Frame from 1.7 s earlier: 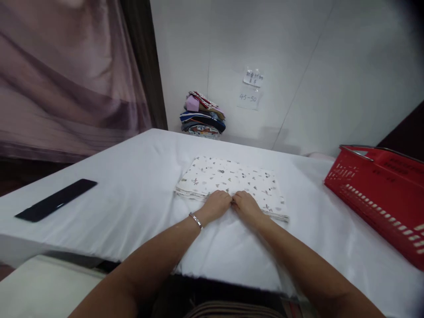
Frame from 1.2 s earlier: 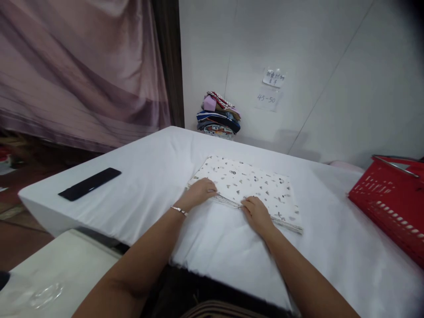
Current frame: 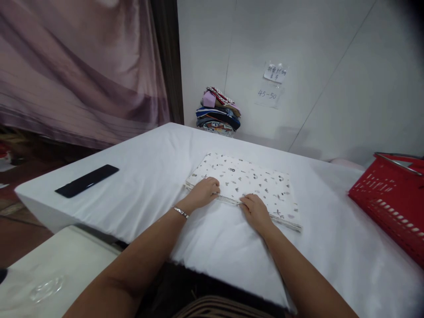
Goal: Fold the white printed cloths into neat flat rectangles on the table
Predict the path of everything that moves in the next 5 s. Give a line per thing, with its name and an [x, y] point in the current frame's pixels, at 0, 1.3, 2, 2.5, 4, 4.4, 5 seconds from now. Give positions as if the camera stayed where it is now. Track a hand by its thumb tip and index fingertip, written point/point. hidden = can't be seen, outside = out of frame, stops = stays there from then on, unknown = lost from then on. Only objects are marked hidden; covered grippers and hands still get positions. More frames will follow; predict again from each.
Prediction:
left hand: [217, 194]/[218, 196] [213, 194]/[214, 198] [210, 194]/[211, 195] [198, 188]/[200, 190] [207, 193]/[207, 195] [206, 194]/[205, 197] [192, 190]/[195, 190]
right hand: [242, 204]/[239, 201] [242, 204]/[237, 201] [221, 197]/[220, 197] [222, 197]/[219, 196] [222, 195]/[220, 196] [221, 199]/[219, 195] [211, 198]/[207, 194]

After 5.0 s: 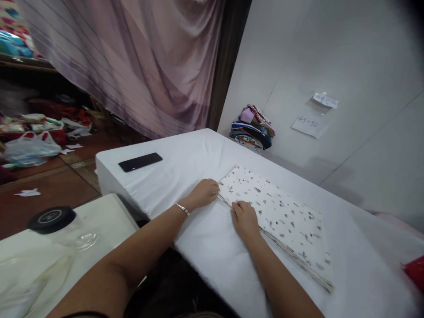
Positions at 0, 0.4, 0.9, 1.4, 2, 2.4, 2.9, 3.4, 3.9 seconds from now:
left hand: [217, 196]/[220, 197] [213, 188]/[212, 192] [216, 194]/[211, 199] [214, 193]/[212, 199] [214, 191]/[212, 198] [215, 188]/[215, 189] [214, 188]/[215, 192] [216, 190]/[214, 194] [215, 193]/[213, 195]
right hand: [233, 211]/[231, 205] [234, 211]/[231, 204] [230, 203]/[228, 202] [220, 193]/[218, 195] [223, 191]/[221, 194] [225, 191]/[221, 192] [217, 193]/[217, 192] [223, 189]/[222, 190] [220, 190]/[219, 192]

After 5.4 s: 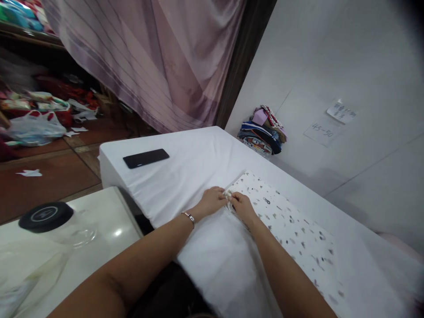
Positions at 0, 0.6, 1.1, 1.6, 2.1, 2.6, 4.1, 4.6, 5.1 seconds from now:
white printed cloth: [284, 227] [283, 227] [284, 227] [283, 226] [282, 226] [284, 226] [278, 220] stops
left hand: [227, 200]/[226, 206] [223, 197]/[225, 201] [225, 192]/[227, 196] [222, 193]/[223, 201] [222, 194]/[222, 196] [228, 198]/[235, 195] [229, 192]/[226, 184] [228, 193]/[224, 188] [230, 191]/[228, 179]
right hand: [229, 197]/[230, 203] [231, 195]/[230, 200] [226, 199]/[225, 200] [237, 212]/[232, 210] [233, 211]/[228, 205] [226, 211]/[224, 204] [333, 288]/[342, 308] [332, 289]/[333, 290] [328, 286]/[336, 274]

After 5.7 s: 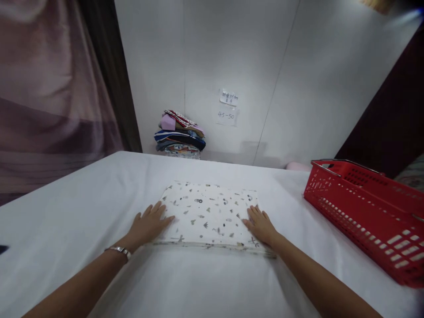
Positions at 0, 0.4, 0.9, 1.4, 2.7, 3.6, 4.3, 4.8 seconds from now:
white printed cloth: [209, 213] [213, 216] [216, 216] [212, 211] [207, 209] [201, 244] stops
left hand: [173, 216]/[169, 205] [189, 192]/[183, 183] [189, 192]/[182, 185] [155, 240]/[161, 222] unknown
right hand: [244, 219]/[247, 209] [241, 197]/[246, 191] [245, 199]/[249, 192] [276, 253]/[272, 234] [265, 247]/[260, 242] [281, 188]/[274, 174] [251, 198]/[248, 195] [230, 201]/[230, 200]

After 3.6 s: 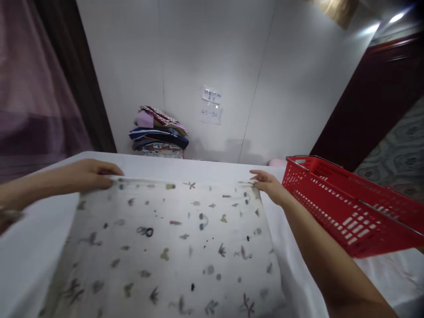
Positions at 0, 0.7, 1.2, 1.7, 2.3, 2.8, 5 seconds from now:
white printed cloth: [176, 247] [184, 246] [181, 246] [175, 242] [179, 245] [196, 221] [196, 232]
right hand: [256, 184]/[251, 171] [232, 196]/[230, 193] [211, 200]/[212, 199] [187, 201]/[184, 200] [188, 199]/[190, 204] [204, 187]/[207, 188] unknown

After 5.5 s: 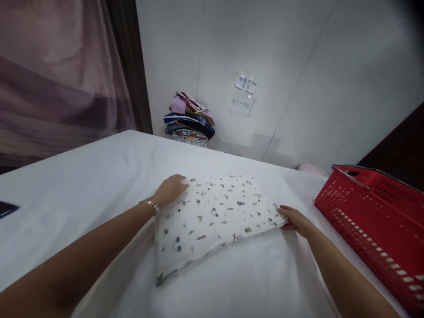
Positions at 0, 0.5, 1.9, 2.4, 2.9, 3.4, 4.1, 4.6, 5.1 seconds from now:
white printed cloth: [217, 212] [215, 210] [208, 222] [210, 222] [205, 220] stops
right hand: [276, 211]/[278, 207] [268, 204]/[272, 205] [242, 261]/[236, 255] [241, 265]/[236, 254] [292, 247]/[286, 246] [278, 245]/[283, 250] [274, 247]/[283, 255] [275, 254]/[288, 265] [276, 248]/[285, 253]

